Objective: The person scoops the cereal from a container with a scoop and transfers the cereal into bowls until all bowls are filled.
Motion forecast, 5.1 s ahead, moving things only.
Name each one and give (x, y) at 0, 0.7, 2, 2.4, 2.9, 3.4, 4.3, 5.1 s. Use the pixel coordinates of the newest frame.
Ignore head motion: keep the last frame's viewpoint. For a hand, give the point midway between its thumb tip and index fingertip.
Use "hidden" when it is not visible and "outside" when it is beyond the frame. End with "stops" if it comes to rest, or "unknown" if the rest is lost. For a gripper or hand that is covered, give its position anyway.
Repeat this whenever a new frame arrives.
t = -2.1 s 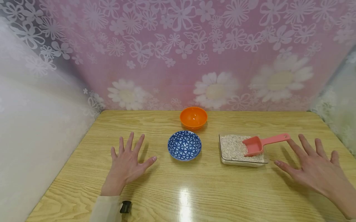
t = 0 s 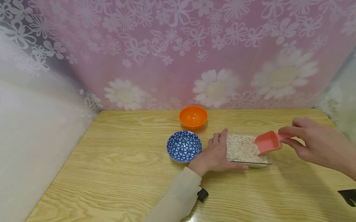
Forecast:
pink plastic scoop: (275, 141) (275, 142) (267, 148) (263, 147) (262, 148) (260, 148) (269, 142) (263, 134)
right hand: (284, 141) (282, 141) (274, 147) (268, 149) (266, 150) (264, 149) (279, 144) (272, 138)

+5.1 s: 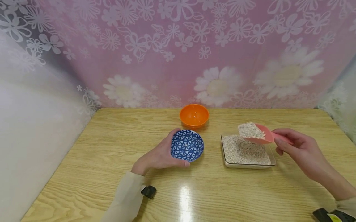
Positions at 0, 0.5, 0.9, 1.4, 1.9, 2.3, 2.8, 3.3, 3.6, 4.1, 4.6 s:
pink plastic scoop: (265, 134) (258, 133) (247, 133) (236, 132) (222, 134) (211, 137) (203, 138) (200, 139) (200, 138) (204, 133) (219, 137)
right hand: (275, 138) (269, 135) (258, 134) (247, 133) (232, 135) (221, 137) (211, 137) (207, 139) (209, 138) (213, 135) (230, 138)

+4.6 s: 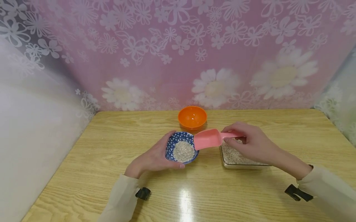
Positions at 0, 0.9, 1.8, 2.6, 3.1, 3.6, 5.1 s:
pink plastic scoop: (217, 138) (250, 142) (276, 143) (279, 141) (273, 143) (266, 146) (259, 150)
left hand: (183, 147) (208, 141) (237, 145) stops
right hand: (227, 138) (260, 141) (287, 141) (285, 139) (277, 141) (271, 144) (266, 150)

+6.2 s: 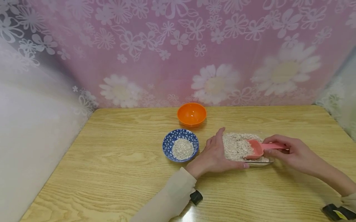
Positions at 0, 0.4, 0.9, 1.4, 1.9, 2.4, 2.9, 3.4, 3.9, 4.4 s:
pink plastic scoop: (260, 147) (262, 146) (265, 141) (269, 136) (267, 133) (260, 131) (247, 129) (231, 130) (216, 134) (208, 136)
blue and white patterned bowl: (181, 146) (181, 146) (181, 146) (181, 146) (181, 146) (181, 146) (181, 146) (185, 145) (188, 146) (189, 146)
left hand: (240, 143) (239, 144) (239, 140) (224, 135) (194, 132) (182, 141) (183, 144) (187, 144) (191, 143) (191, 144)
right hand: (267, 149) (271, 148) (277, 142) (279, 139) (278, 135) (270, 133) (258, 132) (243, 132) (226, 134) (217, 137)

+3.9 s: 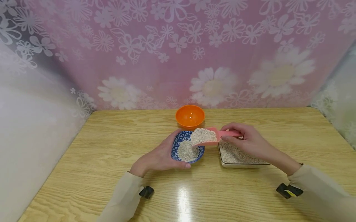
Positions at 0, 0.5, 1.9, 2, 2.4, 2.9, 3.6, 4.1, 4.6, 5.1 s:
pink plastic scoop: (214, 136) (206, 138) (204, 137) (202, 138) (199, 140) (202, 133) (205, 137) (212, 133) (227, 133) (245, 135)
right hand: (225, 136) (215, 138) (210, 137) (207, 138) (204, 139) (210, 134) (213, 139) (221, 135) (237, 134) (254, 137)

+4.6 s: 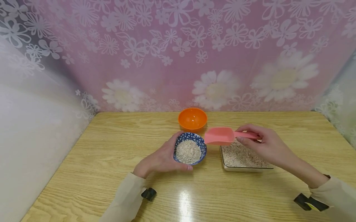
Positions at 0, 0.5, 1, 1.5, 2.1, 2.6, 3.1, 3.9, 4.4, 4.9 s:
pink plastic scoop: (230, 136) (248, 138) (250, 148) (260, 151) (269, 148) (271, 144) (272, 143) (265, 147) (264, 150) (258, 152)
left hand: (192, 148) (190, 149) (188, 146) (201, 139) (234, 152) (239, 151) stops
right hand: (240, 137) (257, 140) (261, 147) (270, 150) (278, 149) (277, 143) (280, 141) (270, 145) (271, 148) (265, 153)

